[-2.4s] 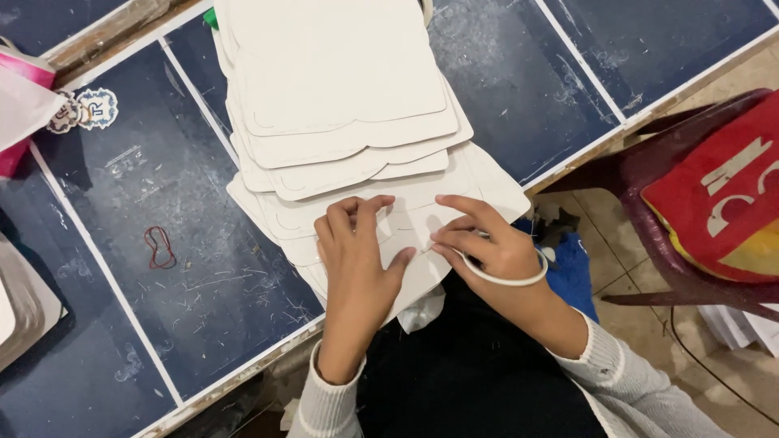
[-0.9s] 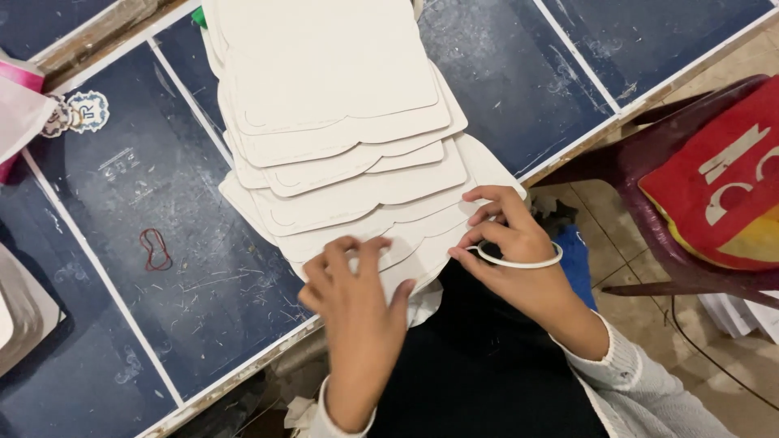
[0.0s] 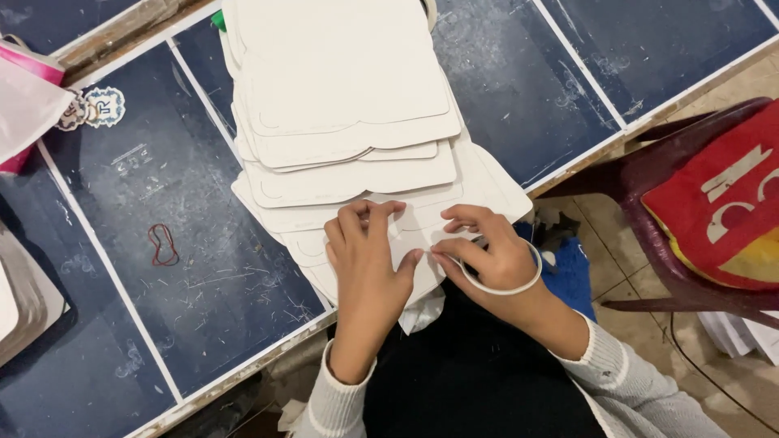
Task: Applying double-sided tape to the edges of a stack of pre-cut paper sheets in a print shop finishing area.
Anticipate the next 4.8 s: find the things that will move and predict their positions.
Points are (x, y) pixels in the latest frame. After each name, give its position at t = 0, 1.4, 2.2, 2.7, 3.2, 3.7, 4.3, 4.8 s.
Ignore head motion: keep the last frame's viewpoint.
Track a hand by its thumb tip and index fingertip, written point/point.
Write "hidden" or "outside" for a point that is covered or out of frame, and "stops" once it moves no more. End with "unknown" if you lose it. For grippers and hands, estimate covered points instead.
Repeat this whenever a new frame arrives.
thin, nearly empty white tape roll: (502, 266) (519, 265) (507, 266) (515, 301) (478, 310) (525, 255) (509, 256) (508, 274)
left hand: (415, 259)/(401, 209) (403, 296)/(381, 252) (411, 266)/(397, 210) (409, 263)/(396, 210) (397, 307)/(363, 266) (398, 299)/(368, 260) (403, 268)/(404, 207) (418, 259)/(397, 211)
right hand: (439, 250)/(439, 250) (455, 256)/(467, 259) (443, 243)/(439, 232) (439, 283)/(438, 277) (406, 307)/(404, 301) (458, 251)/(468, 251) (440, 245)/(443, 235) (443, 257)/(444, 258)

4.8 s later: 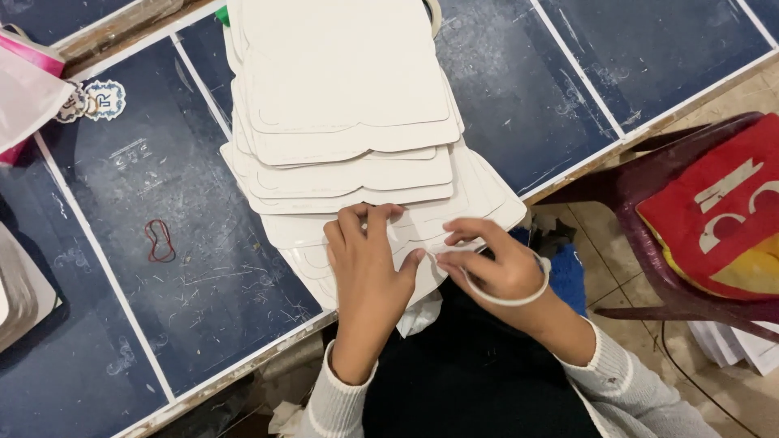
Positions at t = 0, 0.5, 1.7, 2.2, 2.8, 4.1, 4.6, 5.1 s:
thin, nearly empty white tape roll: (506, 277) (477, 302) (510, 272) (492, 262) (502, 292) (185, 251) hidden hidden
thick white double-sided tape roll: (432, 17) (432, 17) (432, 17) (432, 17) (432, 17) (432, 17) (432, 17) (529, 12)
left hand: (417, 261)/(397, 213) (377, 294)/(354, 249) (425, 285)/(406, 240) (403, 259)/(395, 208) (405, 249)/(392, 211) (202, 255)/(192, 257) unknown
right hand: (443, 259)/(443, 261) (405, 307)/(409, 302) (443, 255)/(452, 253) (435, 242)/(433, 238) (435, 276)/(435, 269) (694, 294)/(692, 276) (551, 239)/(570, 222) (530, 43)/(541, 46)

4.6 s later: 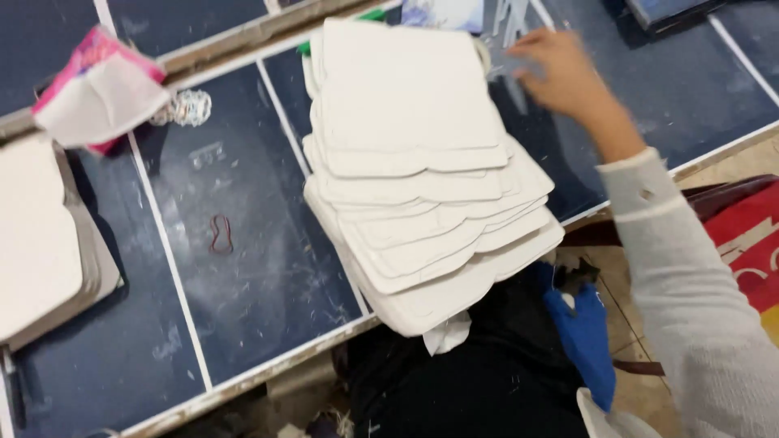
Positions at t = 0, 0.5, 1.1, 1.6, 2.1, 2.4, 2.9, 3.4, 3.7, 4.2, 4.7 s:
thick white double-sided tape roll: (481, 56) (519, 113) (471, 349) (469, 371) (460, 382) (455, 382) (435, 345) (439, 345) (465, 318) (521, 357) (502, 337)
right hand: (550, 294)/(566, 278) (519, 131)/(528, 134) (502, 315)/(480, 326) (491, 379)/(485, 398) (475, 394)/(477, 408) (478, 390)/(469, 413) (450, 393)/(443, 386) (457, 384)/(440, 377) (451, 387)/(450, 340) (446, 353)/(440, 344) (429, 345)/(432, 345)

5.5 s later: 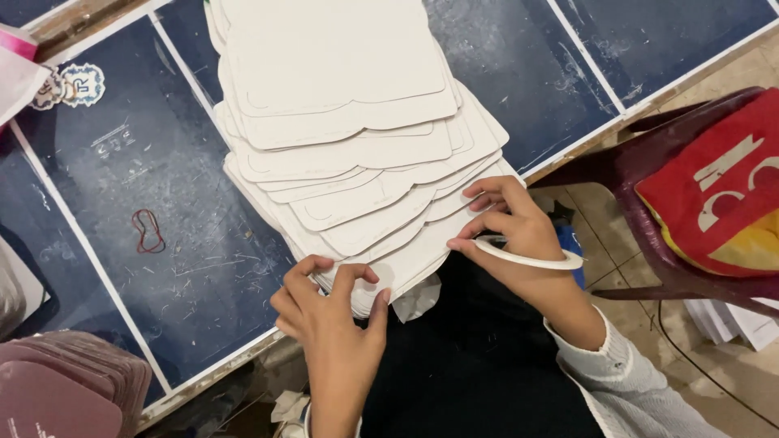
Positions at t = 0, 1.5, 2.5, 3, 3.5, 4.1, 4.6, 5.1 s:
thick white double-sided tape roll: (527, 252) (496, 290) (523, 249) (506, 245) (506, 279) (469, 301) (520, 256) (521, 260)
left hand: (386, 293)/(375, 283) (398, 248)/(378, 201) (432, 253)/(404, 215) (385, 257)/(398, 190) (414, 242)/(394, 193) (377, 288)/(349, 248) (381, 288)/(360, 246) (413, 250)/(426, 200)
right hand: (449, 242)/(461, 240) (421, 279)/(422, 271) (453, 234)/(465, 235) (437, 224)/(440, 221) (440, 245)/(440, 247) (390, 292)/(394, 285) (449, 239)/(458, 239) (443, 232)/(453, 227)

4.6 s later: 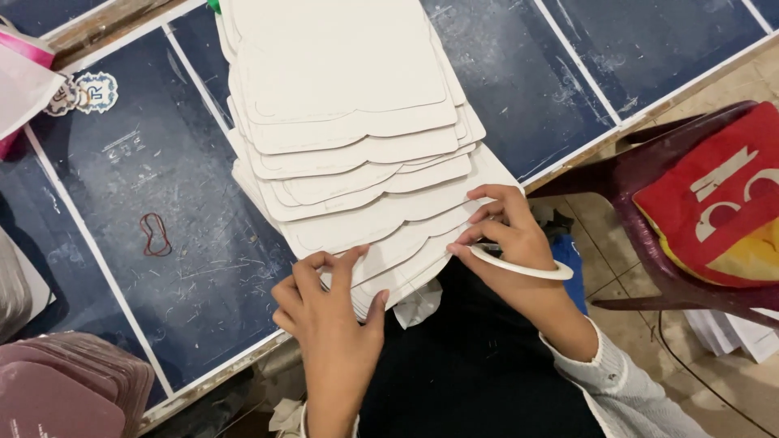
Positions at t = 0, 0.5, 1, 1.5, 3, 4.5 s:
thick white double-sided tape roll: (520, 262) (521, 265) (499, 270) (480, 303) (525, 284) (514, 262)
left hand: (383, 292)/(364, 251) (415, 255)/(428, 206) (412, 248)/(363, 163) (390, 272)/(347, 193) (390, 295)/(352, 240) (365, 253)/(391, 209)
right hand: (450, 245)/(459, 245) (445, 237)/(455, 233) (434, 237)/(434, 235) (409, 296)/(411, 290) (445, 264)/(441, 252) (439, 220)/(440, 219)

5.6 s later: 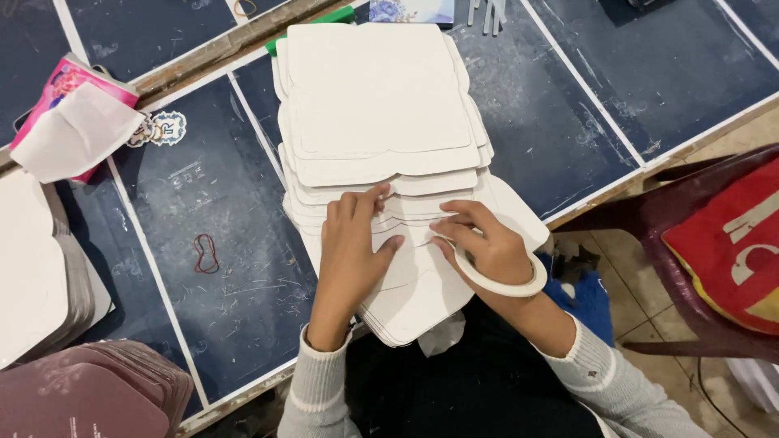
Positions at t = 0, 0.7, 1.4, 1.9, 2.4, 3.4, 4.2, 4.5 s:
thick white double-sided tape roll: (500, 266) (504, 308) (529, 301) (482, 311) (505, 319) (544, 300) (505, 334) (562, 297)
left hand: (397, 243)/(387, 192) (410, 248)/(380, 191) (365, 286)/(347, 316) (385, 293)/(377, 287) (401, 299)/(378, 292) (457, 271)/(431, 235) (424, 319)/(401, 290) (421, 323)/(404, 295)
right hand: (440, 236)/(436, 228) (445, 266)/(446, 271) (458, 272)/(456, 264) (408, 300)/(412, 296) (428, 292)/(428, 280) (478, 261)/(479, 261) (431, 321)/(436, 316) (483, 282)/(494, 277)

